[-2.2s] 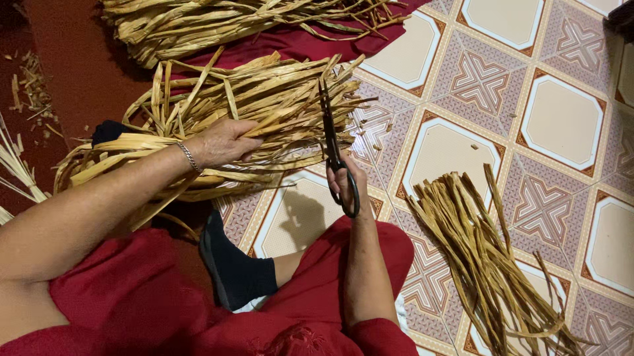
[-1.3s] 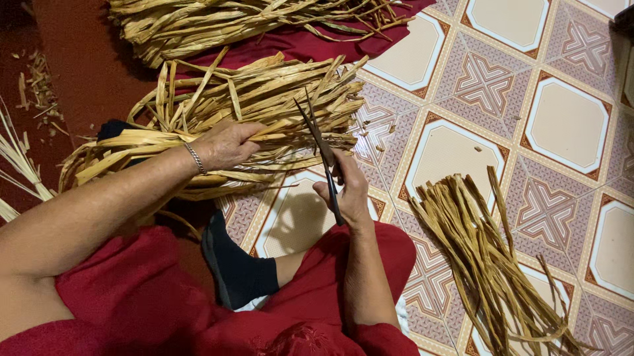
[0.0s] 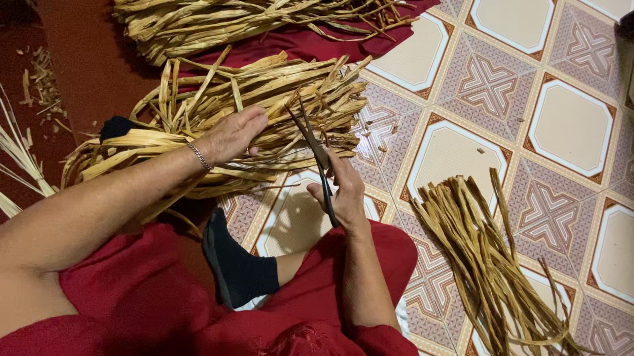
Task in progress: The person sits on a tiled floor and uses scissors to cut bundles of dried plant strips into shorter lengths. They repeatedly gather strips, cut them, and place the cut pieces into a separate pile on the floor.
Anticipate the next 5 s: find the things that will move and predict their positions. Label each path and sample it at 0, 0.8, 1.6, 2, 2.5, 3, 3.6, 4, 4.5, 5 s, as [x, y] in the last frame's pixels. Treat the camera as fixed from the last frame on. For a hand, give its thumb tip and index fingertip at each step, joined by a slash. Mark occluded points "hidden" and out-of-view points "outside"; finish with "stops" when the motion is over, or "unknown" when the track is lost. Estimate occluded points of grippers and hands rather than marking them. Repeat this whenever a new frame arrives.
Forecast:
black metal scissors: [320, 161] [317, 160] [349, 158] [297, 173] [326, 165] [314, 172] [327, 161] [319, 171] [312, 168] [342, 160]
small bunch of dried plant strips: [246, 132] [248, 132] [237, 116] [225, 111] [234, 124] [225, 110] [226, 115] [228, 110] [233, 116] [230, 109]
left hand: [266, 119]/[268, 126] [270, 128]/[275, 123] [257, 113]/[260, 113] [248, 107]/[251, 105] [258, 128]/[259, 129] [250, 110]/[247, 118] [252, 114]/[250, 126] [246, 93]/[236, 110] [253, 101]/[257, 117] [255, 104]/[249, 109]
right hand: [306, 184]/[327, 150] [301, 185]/[322, 151] [357, 172]/[336, 153] [315, 189]/[286, 170] [342, 173]/[310, 161] [333, 173]/[296, 168] [347, 154]/[312, 153] [321, 179]/[308, 162] [307, 179]/[305, 161] [337, 165]/[328, 158]

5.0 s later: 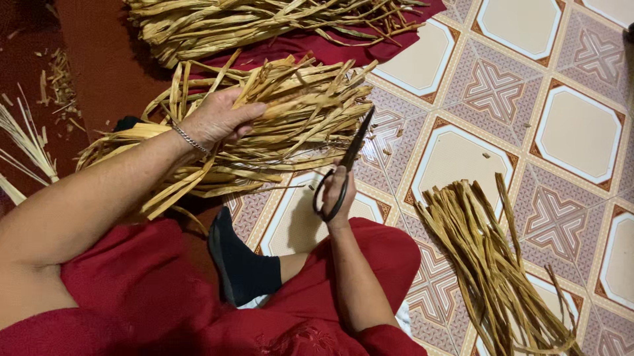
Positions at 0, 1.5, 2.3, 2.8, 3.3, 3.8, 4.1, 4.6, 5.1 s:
small bunch of dried plant strips: [238, 111] [245, 116] [282, 98] [428, 122] [525, 287] [513, 304] [500, 290] [494, 274] hidden
left hand: [262, 106]/[256, 111] [277, 119]/[276, 115] [359, 7]/[365, 19] [414, 108]/[416, 64] [262, 119]/[271, 81] [251, 132]/[258, 93] [249, 143]/[255, 103] [268, 160]/[271, 152] [326, 109]/[319, 110]
right hand: [342, 168]/[333, 161] [340, 160]/[353, 158] [326, 150]/[346, 115] [469, 101]/[446, 85] [604, 350]/[599, 335] outside/[556, 353] [528, 338]/outside [376, 190]/[387, 188] [346, 191]/[365, 177]

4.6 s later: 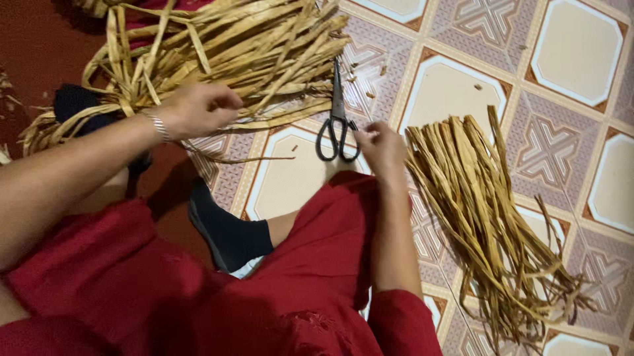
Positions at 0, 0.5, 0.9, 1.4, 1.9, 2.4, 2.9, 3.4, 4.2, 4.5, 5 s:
black metal scissors: [338, 113] [337, 115] [345, 110] [365, 103] [353, 107] [357, 105] [341, 108] [347, 108] [363, 105] [347, 106] [344, 107]
thick handful of dried plant strips: hidden hidden [281, 43] [289, 97] [289, 97] [299, 101] [286, 94] [296, 101] [281, 89] [283, 94] [285, 108]
left hand: [235, 115]/[238, 106] [295, 47]/[288, 49] [285, 35]/[289, 33] [303, 102]/[303, 102] [302, 101]/[303, 98] [306, 106]/[307, 105] [296, 98]/[296, 97] [306, 106]/[308, 107] [295, 87]/[286, 86] [301, 93]/[296, 89] [302, 110]/[302, 105]
right hand: [360, 135]/[371, 132] [329, 140]/[348, 123] [333, 123]/[350, 114] [368, 111]/[352, 103] [358, 113]/[339, 109] [362, 111]/[341, 119] [352, 113]/[331, 116] [352, 113]/[332, 123] [377, 103]/[348, 106] [358, 110]/[336, 115] [351, 112]/[332, 114]

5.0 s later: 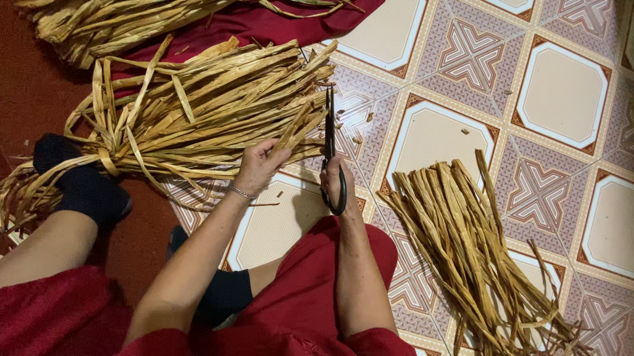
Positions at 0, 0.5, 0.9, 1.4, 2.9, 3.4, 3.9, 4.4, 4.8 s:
black metal scissors: [330, 151] [331, 154] [372, 157] [371, 157] [387, 160] [358, 151] [350, 146] [353, 148] [344, 148]
thick handful of dried plant strips: [272, 150] [273, 149] [246, 129] [260, 142] [303, 133] [257, 108] [269, 119] [262, 118] [262, 122]
left hand: [289, 152]/[289, 147] [290, 150]/[288, 148] [266, 130]/[260, 132] [271, 147]/[273, 147] [337, 124]/[325, 127] [274, 109]/[271, 101] [287, 113]/[285, 107] [281, 117]/[277, 110] [275, 120]/[278, 108]
right hand: [337, 157]/[320, 155] [334, 158]/[322, 166] [390, 154]/[356, 150] [392, 155]/[358, 148] [411, 161]/[377, 145] [370, 150]/[348, 144] [359, 151]/[340, 143] [362, 149]/[342, 143] [356, 150]/[337, 144]

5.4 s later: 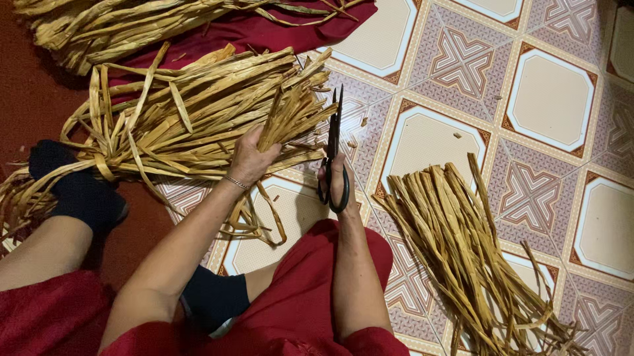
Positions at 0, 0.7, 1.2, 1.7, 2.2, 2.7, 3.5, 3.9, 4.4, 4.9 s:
black metal scissors: [333, 151] [351, 155] [348, 157] [343, 155] [346, 156] [345, 155] [363, 158] [389, 148] [362, 157] [363, 156]
thick handful of dried plant strips: [262, 146] [262, 144] [259, 127] [265, 119] [255, 128] [259, 124] [313, 135] [465, 166] [243, 110] [257, 129]
left hand: [277, 145]/[277, 136] [275, 133]/[278, 134] [276, 128]/[271, 120] [277, 116]/[273, 108] [270, 130]/[266, 120] [273, 123]/[273, 118] [325, 130]/[331, 123] [475, 171]/[487, 162] [268, 103]/[262, 98] [272, 128]/[265, 122]
right hand: [342, 156]/[325, 149] [358, 155]/[335, 156] [362, 154]/[335, 155] [352, 152]/[331, 157] [354, 152]/[333, 157] [354, 153]/[332, 155] [385, 152]/[352, 150] [403, 163]/[369, 154] [385, 151]/[351, 149] [381, 150]/[350, 151]

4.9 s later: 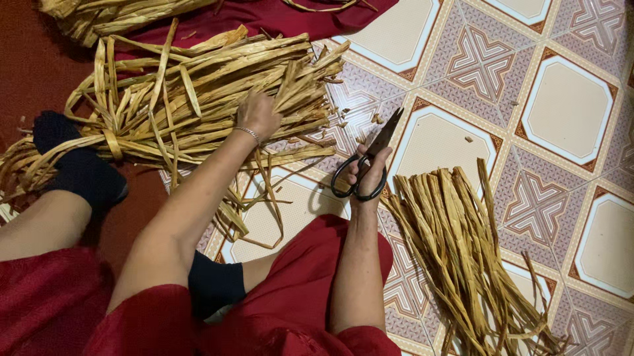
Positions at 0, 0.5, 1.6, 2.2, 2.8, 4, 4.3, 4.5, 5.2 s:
black metal scissors: [372, 153] [334, 149] [343, 151] [361, 154] [359, 152] [345, 150] [351, 146] [352, 149] [359, 151]
thick handful of dried plant strips: [266, 117] [255, 118] [260, 137] [271, 141] [268, 140] [259, 133] [254, 98] [255, 78] [288, 157]
left hand: [281, 116]/[275, 110] [278, 107]/[272, 109] [279, 129]/[277, 132] [289, 146]/[281, 134] [277, 145]/[274, 138] [281, 133]/[276, 127] [266, 103]/[273, 94] [260, 83]/[277, 70] [307, 155]/[313, 141]
right hand: [392, 149]/[359, 146] [342, 149]/[326, 144] [352, 150]/[329, 150] [380, 148]/[348, 147] [373, 149]/[346, 146] [345, 147]/[333, 152] [343, 152]/[359, 148] [340, 157]/[363, 147] [314, 140]/[303, 131]

